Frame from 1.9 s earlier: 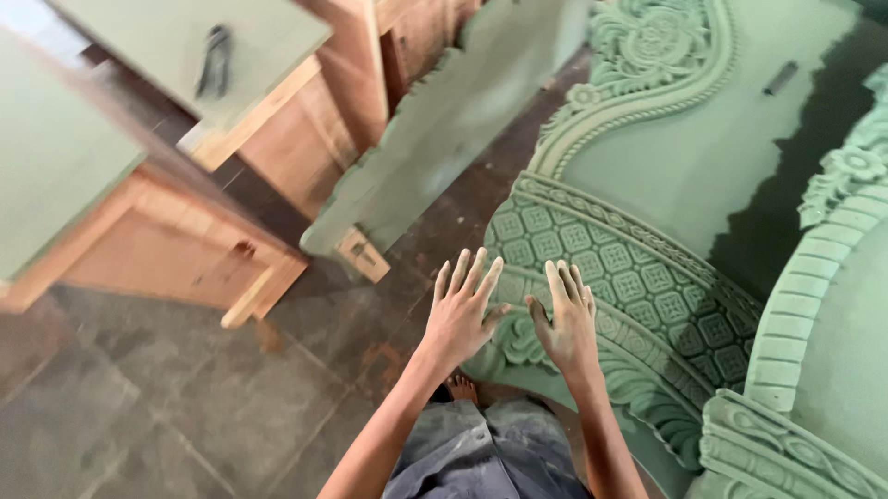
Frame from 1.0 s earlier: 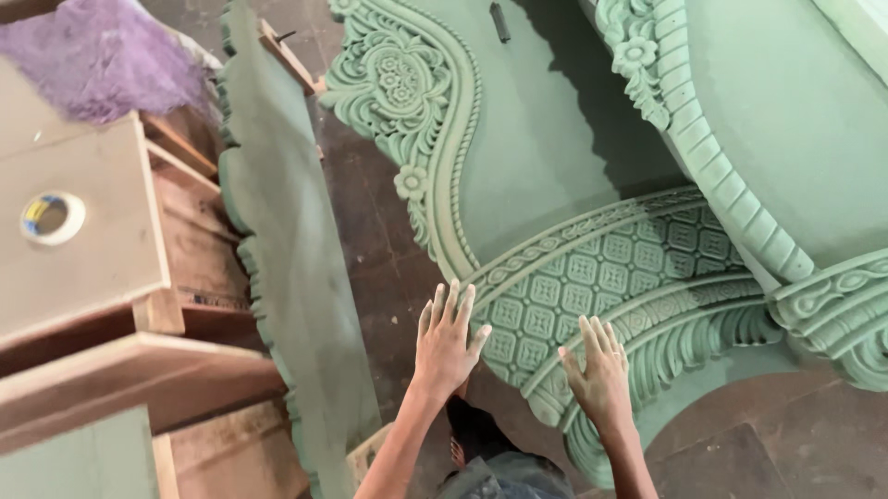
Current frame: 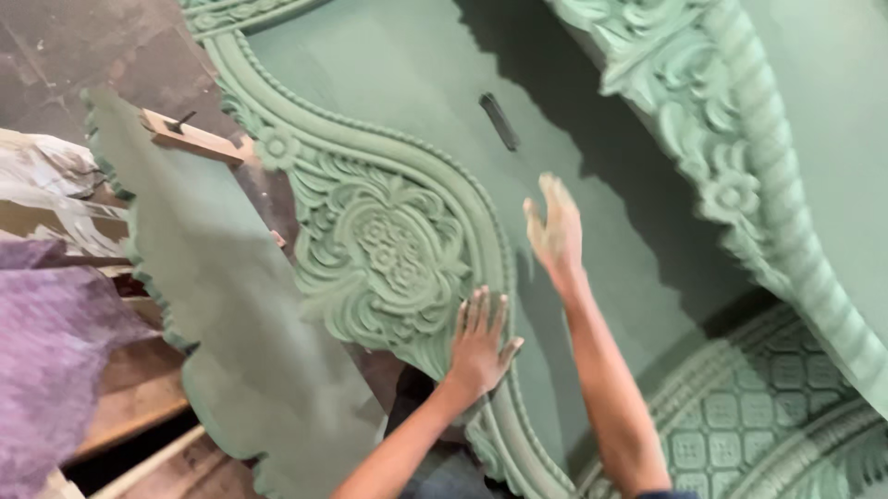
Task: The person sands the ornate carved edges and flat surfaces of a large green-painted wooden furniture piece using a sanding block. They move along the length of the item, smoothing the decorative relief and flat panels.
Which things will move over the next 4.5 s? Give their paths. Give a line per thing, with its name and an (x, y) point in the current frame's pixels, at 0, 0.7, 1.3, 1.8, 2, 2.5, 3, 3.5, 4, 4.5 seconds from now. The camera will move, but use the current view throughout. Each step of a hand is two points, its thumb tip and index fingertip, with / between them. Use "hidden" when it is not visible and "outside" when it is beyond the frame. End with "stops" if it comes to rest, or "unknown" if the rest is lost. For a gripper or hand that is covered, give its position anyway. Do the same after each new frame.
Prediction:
dark folded sandpaper block: (499, 122) (516, 190) (517, 322) outside outside outside outside (695, 484) (696, 473) (710, 486)
left hand: (519, 336)/(500, 292) (445, 310)/(435, 273) (441, 301)/(427, 268) outside/(576, 484) outside/(614, 497) (636, 440)/(658, 423) (628, 431)/(656, 415) stops
right hand: (531, 199)/(545, 175) (524, 204)/(525, 192) (502, 346)/(500, 312) outside/(571, 497) outside outside/(682, 495) (678, 487)/(686, 481) (666, 469)/(680, 474) (666, 450)/(680, 456) (675, 488)/(687, 467)

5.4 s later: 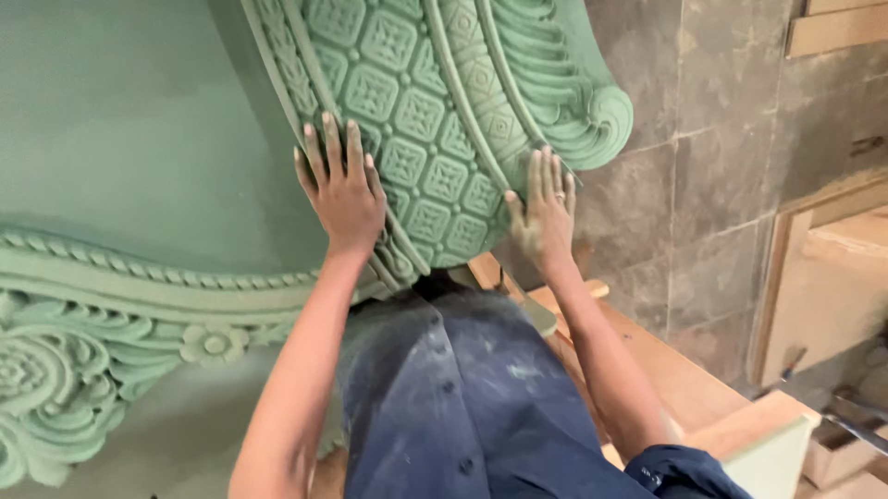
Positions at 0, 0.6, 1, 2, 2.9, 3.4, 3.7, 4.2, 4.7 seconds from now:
dark folded sandpaper block: (558, 166) (620, 137) (636, 95) (629, 85) (555, 103) outside outside outside outside
left hand: (363, 155)/(347, 120) (470, 129)/(466, 86) (470, 128)/(465, 85) (470, 128)/(464, 84) (473, 127)/(469, 83) (473, 130)/(469, 86) (523, 73)/(507, 31) (551, 1)/outside outside
right hand: (501, 178)/(531, 133) (573, 137)/(608, 111) (600, 87)/(634, 73) (594, 77)/(623, 48) (546, 130)/(549, 99) outside outside outside outside

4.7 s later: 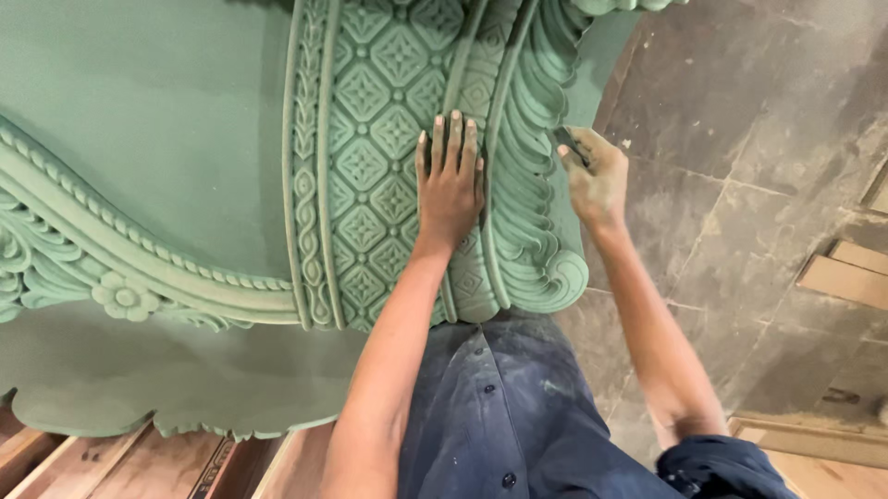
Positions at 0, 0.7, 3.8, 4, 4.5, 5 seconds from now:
dark folded sandpaper block: (573, 147) (527, 143) hidden (637, 85) hidden hidden
right hand: (563, 147)/(561, 133) (525, 160)/(525, 146) outside (624, 107)/(620, 64) outside outside

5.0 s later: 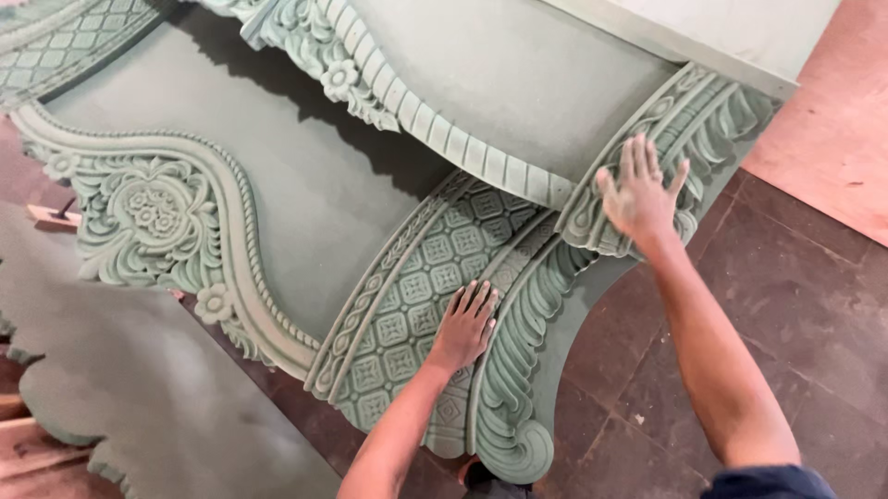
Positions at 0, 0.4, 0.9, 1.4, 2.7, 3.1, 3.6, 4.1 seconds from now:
left hand: (494, 322)/(496, 293) (500, 319)/(501, 289) (499, 311)/(501, 280) (498, 309)/(501, 280) (690, 256)/(673, 217) stops
right hand: (596, 177)/(628, 144) (609, 180)/(623, 136) (625, 153)/(628, 104) (648, 102)/(662, 59) (715, 162)/(737, 118) (760, 170)/(742, 128) (753, 193)/(721, 171) (750, 198)/(730, 170)

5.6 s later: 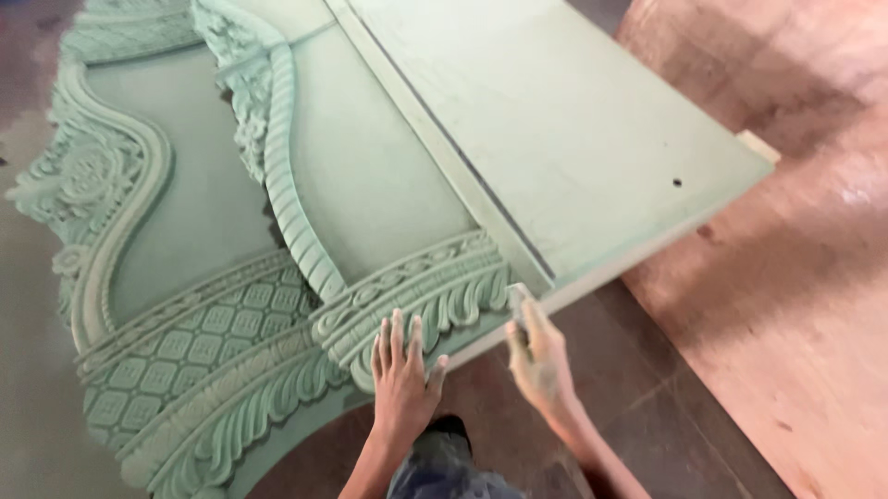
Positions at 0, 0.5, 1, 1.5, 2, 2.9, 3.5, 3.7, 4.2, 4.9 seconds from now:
dark folded sandpaper block: (519, 310) (517, 200) (545, 198) (559, 196) (565, 256) (566, 228) (561, 219) (560, 223) (555, 231) (528, 209)
left hand: (441, 353)/(413, 314) (497, 267)/(456, 238) (526, 240)/(486, 216) (511, 236)/(477, 215) (513, 231)/(479, 210) (537, 235)/(511, 216) (549, 233)/(519, 214) (557, 241)/(521, 220) (534, 228)/(503, 210) (529, 236)/(498, 213)
right hand: (514, 318)/(519, 285) (510, 201)/(509, 179) (545, 200)/(535, 194) (561, 202)/(545, 177) (587, 263)/(551, 246) (583, 240)/(552, 204) (573, 233)/(551, 206) (574, 235)/(551, 206) (565, 234)/(543, 211) (525, 215)/(516, 188)

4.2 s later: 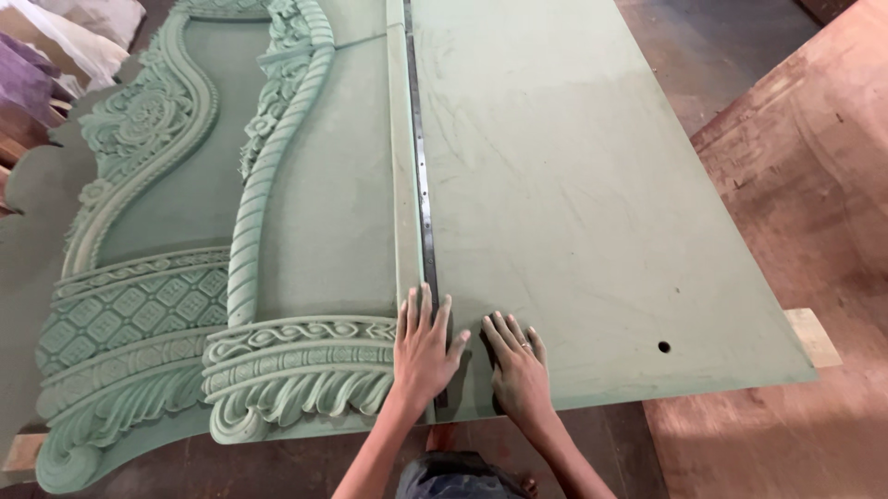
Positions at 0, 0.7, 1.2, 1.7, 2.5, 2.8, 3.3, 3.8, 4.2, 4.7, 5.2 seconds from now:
dark folded sandpaper block: (493, 345) (484, 302) (500, 315) (521, 329) (413, 352) (417, 360) (430, 356) (435, 352) (394, 353) (256, 365) (426, 351)
left hand: (464, 332)/(443, 295) (449, 340)/(427, 298) (457, 405)/(422, 355) (449, 428)/(419, 390) (335, 431)/(338, 390) (320, 408)/(315, 368) (353, 390)/(346, 361) (298, 374)/(288, 370) (266, 391)/(258, 376) (223, 396)/(219, 382) (292, 409)/(282, 377)
right hand: (503, 355)/(491, 316) (477, 308)/(485, 272) (517, 331)/(496, 288) (522, 334)/(508, 311) (414, 378)/(399, 348) (423, 384)/(410, 356) (436, 380)/(425, 355) (429, 371)/(427, 355) (396, 366)/(390, 358) (275, 373)/(252, 366) (422, 360)/(422, 352)

